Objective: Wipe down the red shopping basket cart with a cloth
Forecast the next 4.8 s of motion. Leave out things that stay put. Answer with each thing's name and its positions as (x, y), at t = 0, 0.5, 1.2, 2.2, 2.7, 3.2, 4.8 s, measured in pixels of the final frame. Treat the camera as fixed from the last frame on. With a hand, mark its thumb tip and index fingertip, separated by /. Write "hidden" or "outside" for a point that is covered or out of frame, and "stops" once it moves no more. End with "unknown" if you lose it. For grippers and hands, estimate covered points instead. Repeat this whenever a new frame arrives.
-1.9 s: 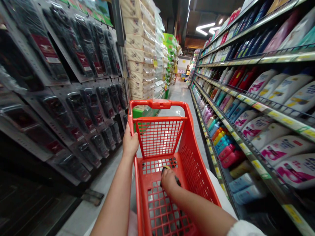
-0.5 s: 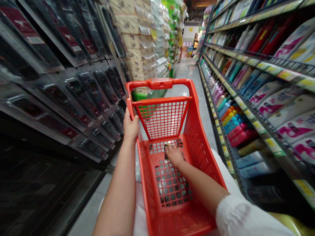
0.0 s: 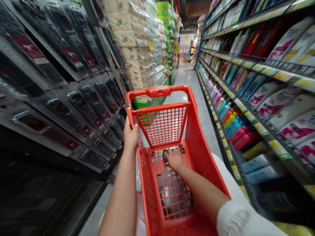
red shopping basket cart: (172, 159) (171, 155) (172, 148) (169, 149) stops
gray and yellow cloth: (166, 157) (167, 117) (141, 126) (170, 116) (147, 131) (151, 135) (177, 128)
left hand: (138, 124)/(131, 111) (137, 123)/(130, 111) (132, 122)/(129, 114) stops
right hand: (167, 160)/(164, 156) (170, 123)/(168, 111) (143, 130)/(136, 127) (170, 118)/(172, 110) (152, 131)/(146, 129) (156, 137)/(155, 130) (175, 127)/(182, 123)

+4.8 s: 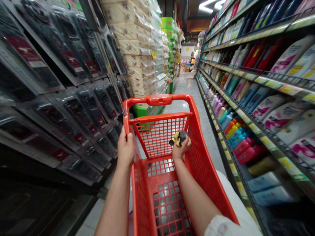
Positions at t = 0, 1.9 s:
red shopping basket cart: (171, 166) (174, 174)
gray and yellow cloth: (180, 138) (143, 182)
left hand: (132, 132)/(128, 120) (119, 136)/(128, 126)
right hand: (177, 138)/(185, 133) (136, 178)/(140, 165)

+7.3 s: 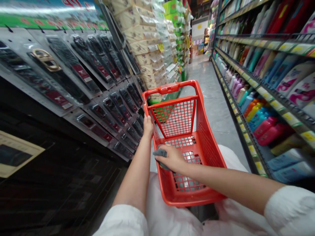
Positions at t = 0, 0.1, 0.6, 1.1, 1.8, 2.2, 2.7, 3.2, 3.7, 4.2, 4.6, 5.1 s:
red shopping basket cart: (182, 144) (183, 144) (183, 141) (181, 140) (180, 135) (180, 136) (181, 137) (178, 131) stops
gray and yellow cloth: (161, 158) (159, 142) (165, 180) (175, 196) (192, 177) (183, 184) (212, 173) (218, 158) (212, 168) (208, 170) (209, 169) (204, 167)
left hand: (149, 113)/(149, 109) (148, 113)/(148, 109) (149, 116)/(142, 112) (157, 131)/(148, 123) (156, 128)/(150, 119) (155, 131)/(148, 122) (158, 131)/(151, 122) (173, 130)/(174, 122) (174, 130)/(175, 124) (175, 129)/(177, 126) stops
right hand: (155, 156)/(158, 154) (154, 142)/(155, 140) (168, 187)/(159, 187) (182, 219)/(174, 210) (188, 187)/(183, 182) (180, 189)/(177, 186) (211, 179)/(202, 179) (225, 161)/(217, 165) (213, 172)/(206, 173) (206, 174)/(200, 176) (209, 173)/(202, 174) (214, 173)/(203, 176)

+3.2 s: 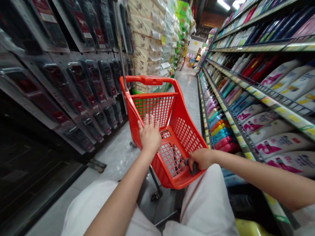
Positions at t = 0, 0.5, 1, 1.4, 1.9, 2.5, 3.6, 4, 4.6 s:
gray and yellow cloth: (193, 167) (183, 175) (179, 177) (181, 176) (179, 174) (177, 174) (201, 164) (192, 171) (181, 179)
left hand: (157, 131)/(160, 122) (159, 131)/(161, 125) (160, 130)/(163, 127) (160, 130)/(163, 127) (160, 131)/(163, 129) (158, 130)/(160, 129) (159, 131)/(160, 130) (159, 131)/(160, 130) (159, 131)/(159, 127)
right hand: (199, 170)/(190, 173) (185, 179)/(177, 180) (177, 181)/(171, 183) (180, 180)/(173, 180) (188, 181)/(177, 184) (183, 182)/(174, 182) (203, 166)/(194, 168) unknown

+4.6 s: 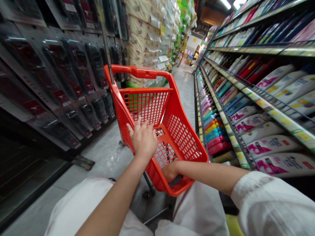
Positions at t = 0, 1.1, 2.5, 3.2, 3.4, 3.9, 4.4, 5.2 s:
red shopping basket cart: (156, 132) (158, 132) (162, 145) (161, 140) (160, 140) (160, 139) (160, 140) (159, 146)
gray and yellow cloth: (175, 180) (183, 167) (180, 117) (174, 118) (174, 124) (172, 117) (172, 119) (173, 121)
left hand: (154, 130)/(155, 125) (137, 129)/(126, 114) (134, 140)/(125, 120) (123, 113)/(110, 93) (123, 116)/(112, 95) (126, 120)/(113, 98) stops
right hand: (163, 185)/(164, 186) (184, 179)/(180, 174) (182, 125)/(179, 126) (176, 125)/(173, 126) (177, 130)/(177, 131) (167, 123)/(166, 122) unknown

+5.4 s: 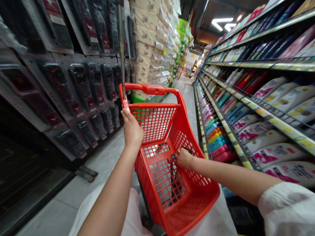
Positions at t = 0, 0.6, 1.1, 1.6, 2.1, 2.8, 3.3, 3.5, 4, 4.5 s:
red shopping basket cart: (166, 154) (163, 147) (165, 152) (163, 152) (163, 151) (164, 152) (164, 151) (164, 152) (162, 152) (164, 148)
gray and yellow cloth: (184, 153) (168, 143) (184, 162) (179, 152) (184, 143) (177, 167) (178, 158) (188, 158) (193, 157) (179, 110)
right hand: (179, 161)/(177, 160) (165, 145)/(166, 144) (183, 171)/(181, 171) (181, 162)/(180, 164) (186, 153)/(188, 153) (181, 175)/(179, 176) (180, 167)/(179, 168) (188, 163)/(187, 164) (198, 165)/(192, 163) (182, 114)/(177, 112)

